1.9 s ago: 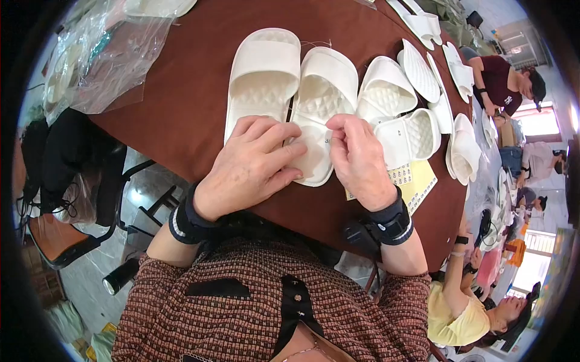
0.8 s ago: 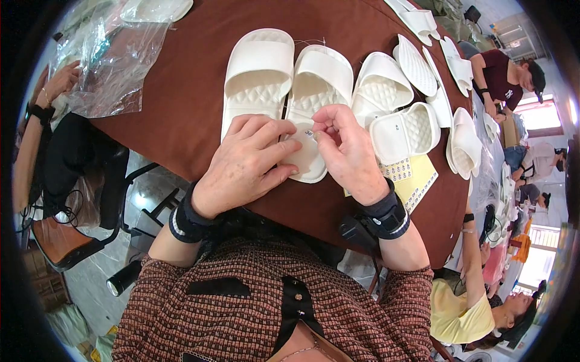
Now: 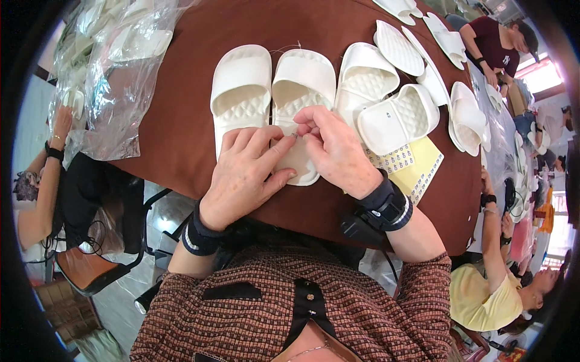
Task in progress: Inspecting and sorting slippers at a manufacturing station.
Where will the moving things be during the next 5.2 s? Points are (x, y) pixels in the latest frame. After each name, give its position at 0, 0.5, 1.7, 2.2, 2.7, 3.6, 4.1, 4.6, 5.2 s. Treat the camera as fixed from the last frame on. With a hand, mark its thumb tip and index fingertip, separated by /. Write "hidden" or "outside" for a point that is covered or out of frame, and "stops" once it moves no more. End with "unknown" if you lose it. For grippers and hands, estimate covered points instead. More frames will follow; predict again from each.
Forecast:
right hand: (310, 134)/(302, 119) (310, 140)/(299, 126) (314, 140)/(302, 133) (315, 141)/(304, 132) (315, 140)/(306, 132) (315, 139)/(307, 133) (318, 145)/(303, 137) stops

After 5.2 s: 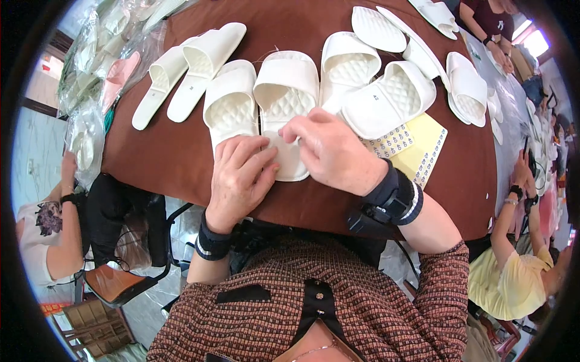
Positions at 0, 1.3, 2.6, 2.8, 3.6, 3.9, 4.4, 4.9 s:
white slipper: (232, 121) (229, 121) (238, 93) (225, 85) (196, 51) (231, 50) (246, 94) (297, 23)
white slipper: (286, 114) (285, 114) (289, 130) (285, 126) (312, 52) (300, 58) (319, 67) (392, 33)
left hand: (271, 166)/(271, 152) (214, 152)/(215, 132) (221, 165)/(212, 112) (197, 167)/(192, 106) (208, 122)/(181, 87) (246, 127)/(229, 90) (232, 152)/(227, 126) (227, 159)/(231, 148)
right hand: (310, 139)/(294, 134) (319, 117)/(311, 92) (307, 114)/(311, 78) (298, 120)/(315, 70) (322, 88)/(303, 69) (296, 109)/(283, 84) (318, 97)/(305, 71) (392, 47)/(377, 27)

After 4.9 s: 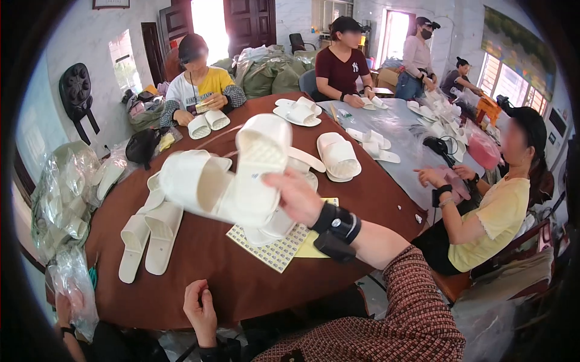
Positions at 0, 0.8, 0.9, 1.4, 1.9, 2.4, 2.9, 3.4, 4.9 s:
white slipper: (210, 188) (337, 123) (322, 132) hidden hidden hidden hidden hidden hidden
white slipper: (259, 170) (370, 132) (345, 131) hidden hidden hidden hidden hidden hidden
white slipper: (134, 243) (134, 243) (134, 243) (134, 243) (136, 237) (184, 256) (184, 260) (184, 262) (187, 269)
white slipper: (163, 233) (163, 233) (163, 233) (163, 233) (167, 231) (213, 228) (210, 232) (219, 231) (223, 254)
small round size sticker: hidden hidden hidden (220, 241) (220, 241) (220, 241) (220, 241) (220, 241) (240, 264)
left hand: (204, 291)/(203, 283) (207, 291)/(208, 286) (209, 290)/(209, 284) (147, 263)/(141, 254) (160, 236)/(155, 224) (205, 252)/(202, 238) (208, 300)/(183, 275) (216, 298)/(191, 279) (221, 301)/(224, 287)
right hand: (264, 178)/(253, 168) (349, 124)/(340, 127) (336, 133)/(324, 138) (308, 194)/(298, 197) (305, 222)/(295, 223) (253, 230)/(242, 230) (232, 218)/(224, 207) (223, 208)/(212, 197) (245, 263)/(232, 257)

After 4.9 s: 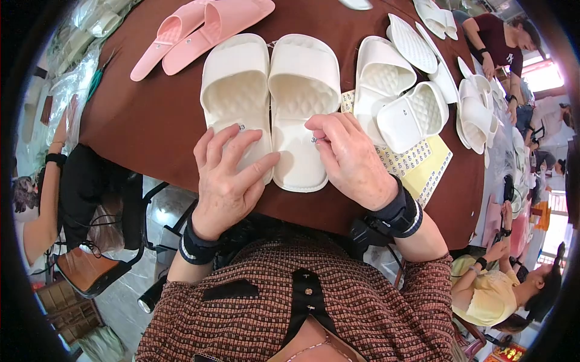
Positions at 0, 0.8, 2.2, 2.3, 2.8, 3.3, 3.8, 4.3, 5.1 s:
small round size sticker: (314, 139) (313, 138) (314, 139) (314, 139) (314, 140) (313, 139) (311, 139) (306, 138) (291, 130)
left hand: (254, 171)/(271, 157) (255, 170)/(271, 156) (255, 169)/(270, 154) (253, 171)/(271, 156) (254, 170)/(272, 155) (253, 167)/(268, 152) (298, 141)/(300, 131) (298, 132)/(299, 131) (284, 128)/(281, 124)
right hand: (324, 142)/(313, 125) (321, 139)/(311, 119) (320, 138)/(310, 121) (324, 132)/(318, 117) (320, 136)/(309, 123) (330, 127)/(317, 113) (328, 128)/(320, 110) (322, 129)/(319, 110) (323, 127)/(319, 108)

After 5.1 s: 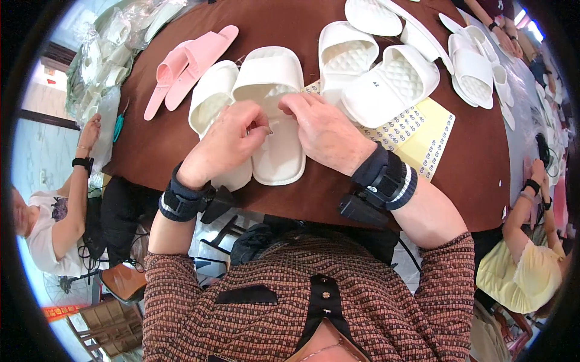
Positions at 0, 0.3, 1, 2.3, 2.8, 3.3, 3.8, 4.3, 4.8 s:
small round size sticker: (270, 132) (262, 136) (262, 134) (261, 134) (260, 134) stops
left hand: (262, 132)/(260, 129) (252, 134)/(250, 130) (255, 132)/(254, 127) (244, 157)/(258, 135) (245, 159)/(258, 139) (245, 161)/(256, 141) (212, 101)/(232, 81) (226, 8)/outside (299, 10)/(317, 2)
right hand: (298, 122)/(287, 106) (299, 123)/(287, 108) (299, 123)/(287, 108) (303, 122)/(287, 107) (297, 124)/(285, 107) (300, 122)/(286, 106) (301, 121)/(286, 104) (249, 202)/(240, 131) (256, 155)/(259, 121)

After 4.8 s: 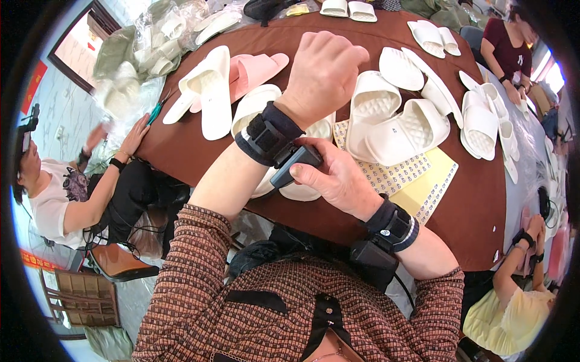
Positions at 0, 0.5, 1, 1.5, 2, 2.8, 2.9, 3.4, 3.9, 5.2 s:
white slipper: (254, 113) (254, 113) (254, 113) (254, 113) (262, 140) (254, 118) (266, 117) (288, 96) (468, 51) (462, 75)
white slipper: (317, 134) (317, 134) (317, 134) (317, 134) (317, 134) (310, 104) (325, 98) (331, 111) (510, 85) (506, 111)
white slipper: (213, 92) (213, 92) (213, 92) (213, 92) (213, 92) (213, 92) (213, 92) (213, 92) hidden (257, 102)
white slipper: (182, 100) (182, 100) (182, 100) (182, 100) (182, 100) (182, 100) (182, 100) hidden hidden (192, 94)
left hand: (345, 59)/(360, 56) (360, 101)/(378, 91) (253, 103)/(259, 85) (263, 117)/(294, 106) (260, 120)/(270, 116) (250, 96)/(272, 75) (249, 93)/(273, 68) (268, 62)/(277, 50) (437, 14)/(459, 9) (229, 84)/(233, 93)
right hand: (290, 169)/(294, 143) (284, 184)/(287, 165) (309, 152)/(302, 145) (320, 140)/(311, 138) (325, 131)/(318, 125) (323, 132)/(314, 124) (333, 124)/(323, 115) (329, 122)/(322, 120) (499, 94)/(480, 81) (372, 145)/(361, 131)

